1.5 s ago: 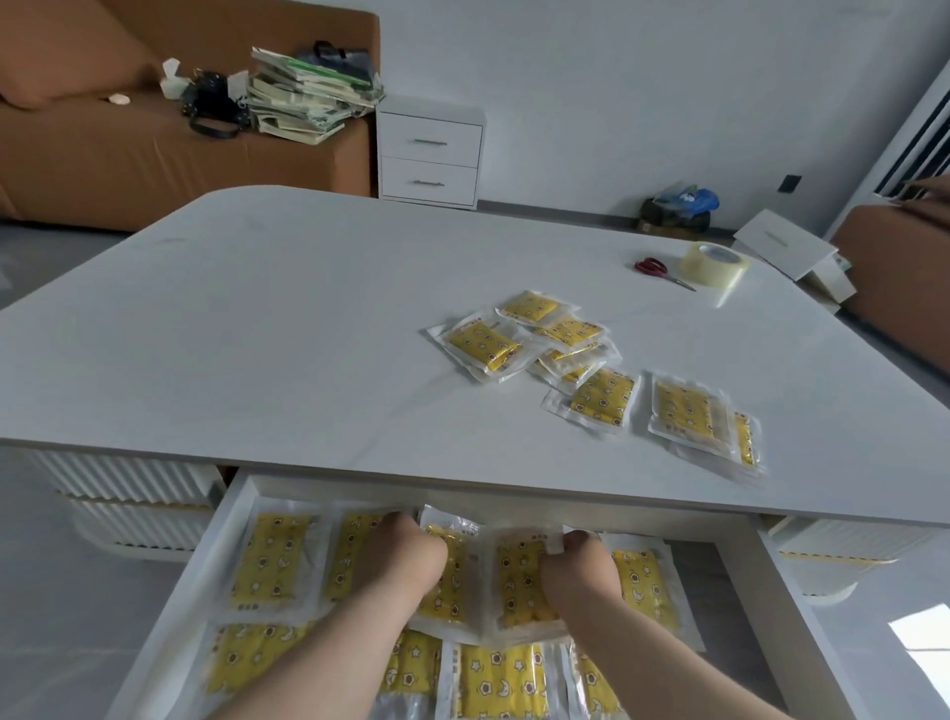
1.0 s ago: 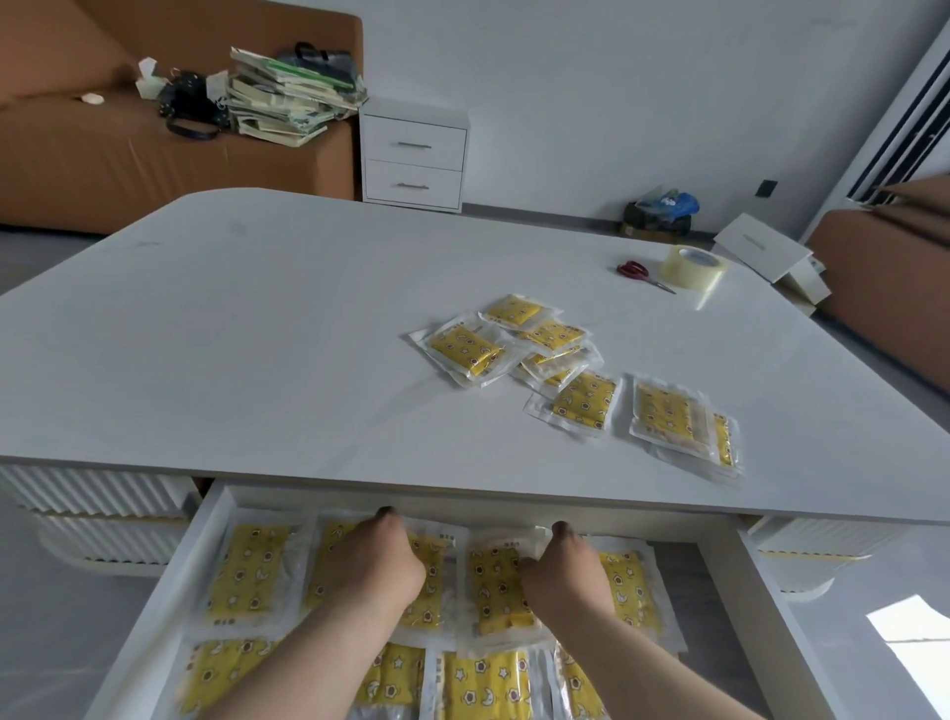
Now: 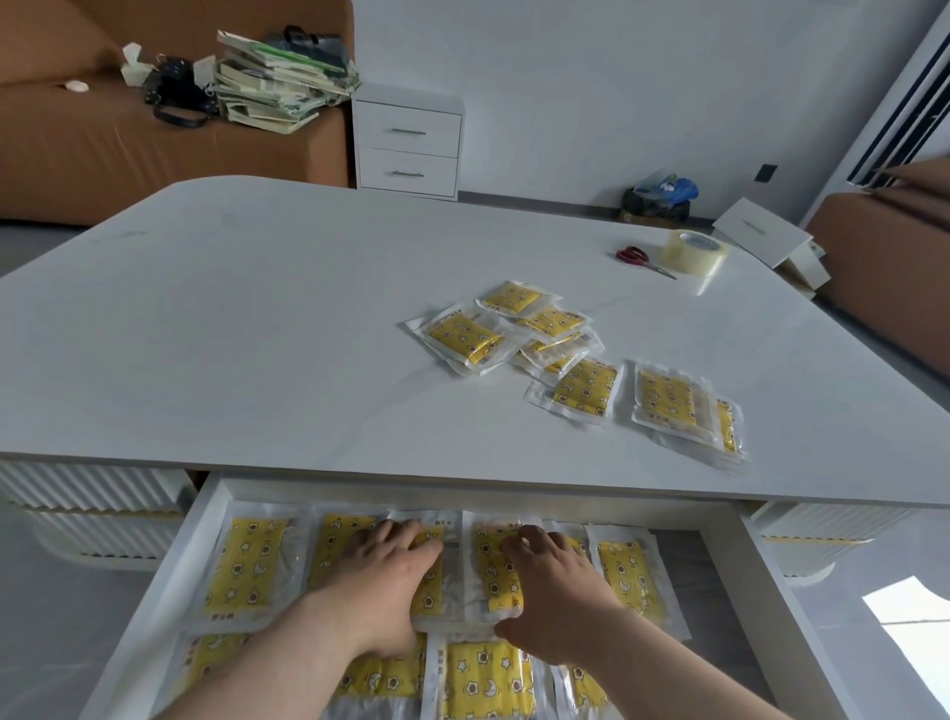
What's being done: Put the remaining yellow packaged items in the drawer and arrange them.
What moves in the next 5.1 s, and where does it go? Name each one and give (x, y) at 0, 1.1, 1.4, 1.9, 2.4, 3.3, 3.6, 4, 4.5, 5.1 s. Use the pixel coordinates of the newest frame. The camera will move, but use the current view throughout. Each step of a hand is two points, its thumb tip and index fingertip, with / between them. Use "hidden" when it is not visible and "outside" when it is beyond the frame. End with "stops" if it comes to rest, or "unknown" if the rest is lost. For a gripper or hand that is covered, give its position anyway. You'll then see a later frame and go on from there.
yellow patterned packet: (427, 574) (429, 572) (416, 543) stops
yellow patterned packet: (463, 336) (463, 336) (463, 336) (463, 336) (463, 336) (456, 347) (451, 342) (428, 342) (394, 346) (429, 320)
yellow patterned packet stack: (677, 405) (677, 405) (677, 405) (677, 405) (677, 405) (684, 390) (685, 378) (708, 397) (707, 415) (696, 373)
left hand: (399, 613)/(443, 521) (432, 563)/(446, 516) (469, 554)/(479, 521) (523, 501)/(526, 502) (460, 327)/(435, 358) (467, 338)/(443, 331) (479, 346)/(440, 330) (440, 340)/(425, 331) (397, 351)/(369, 345) (439, 326)/(442, 317)
right hand: (493, 617)/(500, 531) (507, 561)/(494, 524) (520, 548)/(503, 520) (633, 492)/(616, 479) (701, 376)/(716, 392) (672, 395)/(712, 344) (677, 388)/(708, 336) (703, 405)/(720, 372) (704, 410)/(736, 408) (685, 373)/(702, 359)

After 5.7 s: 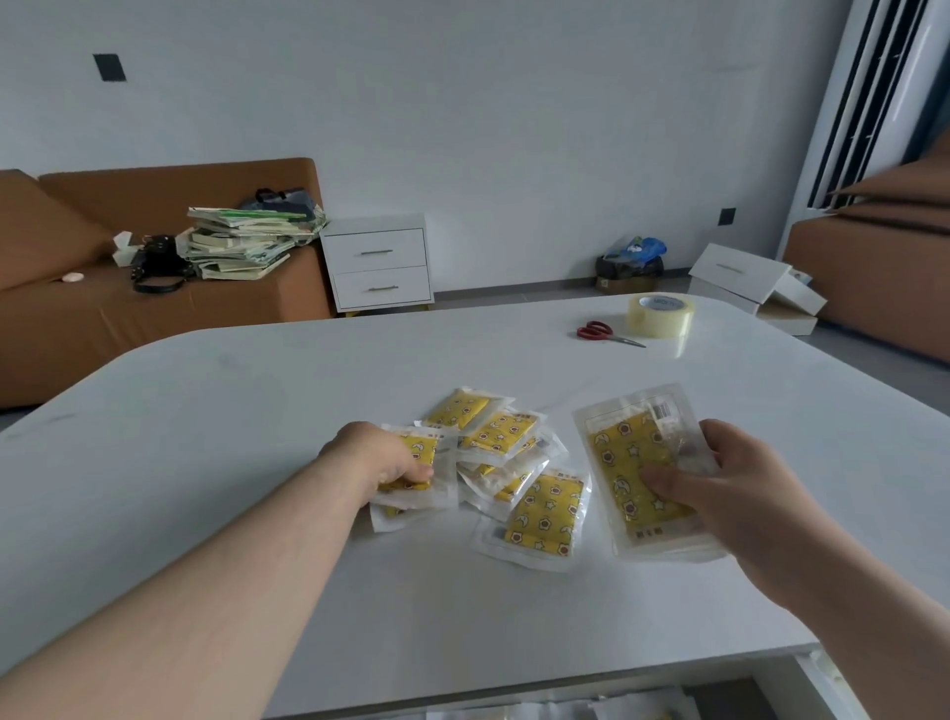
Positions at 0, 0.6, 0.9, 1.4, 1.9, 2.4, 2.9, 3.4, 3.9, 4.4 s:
yellow patterned packet: (410, 462) (376, 442) (264, 485) outside outside outside outside outside outside outside
yellow patterned packet: (398, 511) (397, 493) (335, 536) outside outside outside hidden hidden hidden hidden
yellow patterned packet stack: (644, 474) (632, 472) (613, 481) (427, 710) outside outside outside outside outside outside
left hand: (439, 474)/(392, 462) (399, 456)/(393, 439) (302, 504)/(318, 469) outside outside outside outside outside outside outside
right hand: (638, 477)/(649, 456) (628, 464)/(647, 428) (610, 475)/(588, 465) (433, 711)/(427, 674) outside outside outside outside outside outside

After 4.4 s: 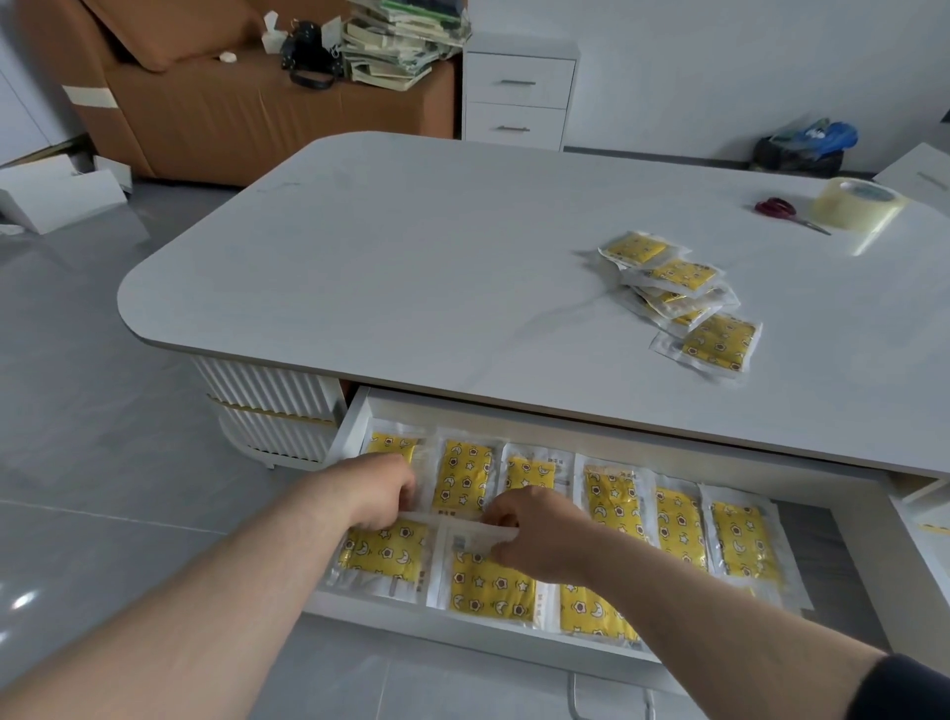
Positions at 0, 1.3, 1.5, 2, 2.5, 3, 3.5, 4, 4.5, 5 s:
yellow patterned packet: (635, 248) (635, 248) (635, 248) (635, 248) (635, 248) (635, 248) (637, 247) (627, 254) (603, 263) (583, 266)
yellow patterned packet: (720, 341) (720, 341) (720, 341) (720, 341) (720, 341) (720, 341) (719, 337) (751, 354) (769, 345) (806, 312)
left hand: (376, 502)/(413, 510) (395, 537)/(418, 530) (400, 526)/(419, 527) (506, 457)/(507, 466) (594, 425)/(600, 426) (601, 284)/(581, 304) (634, 251)/(634, 235) (632, 250)/(620, 271) (595, 266)/(588, 256) (600, 269)/(598, 261)
right hand: (489, 548)/(477, 521) (492, 572)/(479, 547) (493, 573)/(480, 549) (549, 506)/(532, 486) (723, 421)/(711, 410) (760, 349)/(758, 340) (736, 340)/(710, 331) (743, 351)/(777, 341) (761, 356)/(775, 333) (810, 322)/(807, 308)

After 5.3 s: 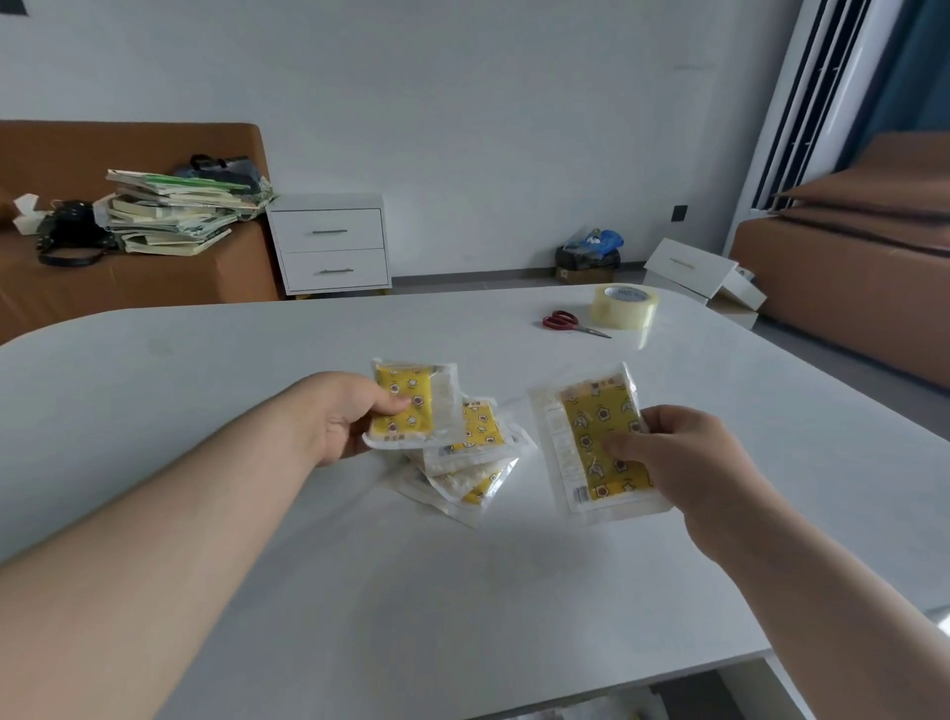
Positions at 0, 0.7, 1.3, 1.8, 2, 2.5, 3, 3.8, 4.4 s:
yellow patterned packet: (407, 404) (470, 428) (389, 395) (319, 453) (304, 456) (316, 460) (317, 459) (283, 492) outside
yellow patterned packet: (475, 428) (502, 448) (425, 419) (360, 465) (342, 463) (341, 459) (346, 457) (320, 508) outside
yellow patterned packet: (603, 439) (606, 444) (600, 440) (534, 414) (484, 386) (466, 417) (464, 409) (536, 453) outside
yellow patterned packet: hidden hidden (457, 428) (457, 428) (457, 428) (494, 446) (487, 440) (504, 490) outside
left hand: (411, 412)/(409, 408) (486, 434)/(438, 406) (405, 406)/(405, 384) (322, 464)/(327, 432) (301, 467)/(314, 432) (303, 471)/(317, 432) (305, 470)/(319, 430) (271, 492)/(300, 480) outside
right hand: (604, 450)/(608, 440) (608, 450)/(609, 440) (599, 446)/(603, 437) (533, 427)/(537, 416) (502, 386)/(485, 379) (477, 423)/(428, 400) (459, 421)/(450, 389) (524, 467)/(505, 447) outside

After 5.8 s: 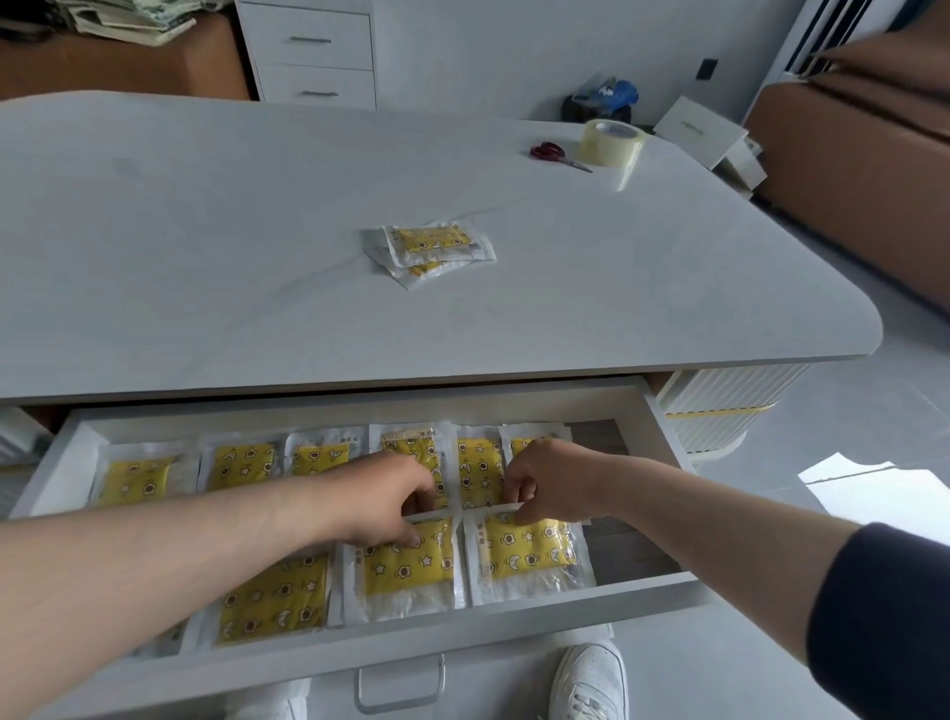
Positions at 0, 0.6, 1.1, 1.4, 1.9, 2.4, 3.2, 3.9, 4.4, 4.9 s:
yellow patterned packet: (432, 239) (432, 239) (432, 239) (432, 239) (432, 239) (432, 239) (432, 239) (441, 245) (359, 247) (306, 228)
left hand: (428, 539)/(437, 509) (431, 534)/(443, 503) (422, 572)/(459, 522) (422, 568)/(458, 524) (415, 573)/(454, 527) (428, 551)/(450, 515) (378, 257)/(381, 265) (449, 258)/(426, 239) (381, 257)/(363, 242) (312, 226)/(309, 220)
right hand: (507, 519)/(503, 505) (509, 518)/(495, 498) (516, 546)/(491, 513) (515, 551)/(491, 517) (514, 558)/(489, 508) (496, 518)/(485, 485) (478, 322)/(469, 317) (493, 262)/(489, 260) (473, 271)/(460, 265) (446, 252)/(389, 229)

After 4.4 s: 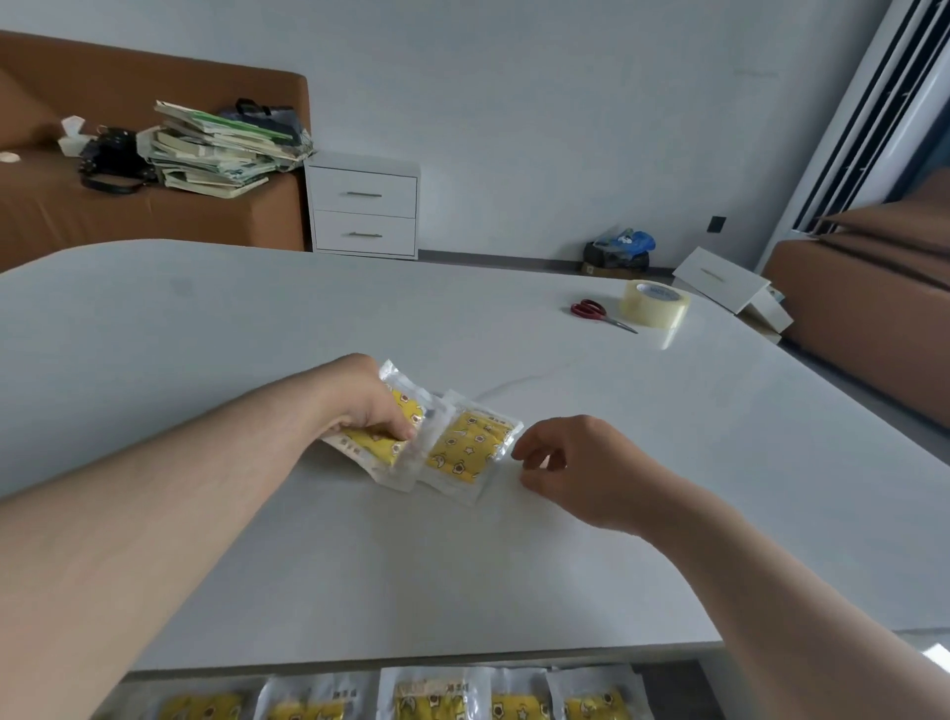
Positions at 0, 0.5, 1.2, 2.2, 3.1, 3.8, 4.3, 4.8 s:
yellow patterned packet: (389, 423) (331, 403) (318, 400) outside outside outside stops
yellow patterned packet: (468, 445) (462, 448) (493, 449) outside outside outside outside outside
left hand: (413, 439)/(394, 418) (340, 402)/(337, 396) (324, 408)/(338, 389) outside outside/(487, 706) outside/(525, 699) outside outside
right hand: (524, 470)/(508, 460) (490, 438)/(425, 406) (487, 461)/(483, 420) outside outside outside outside outside/(615, 668)

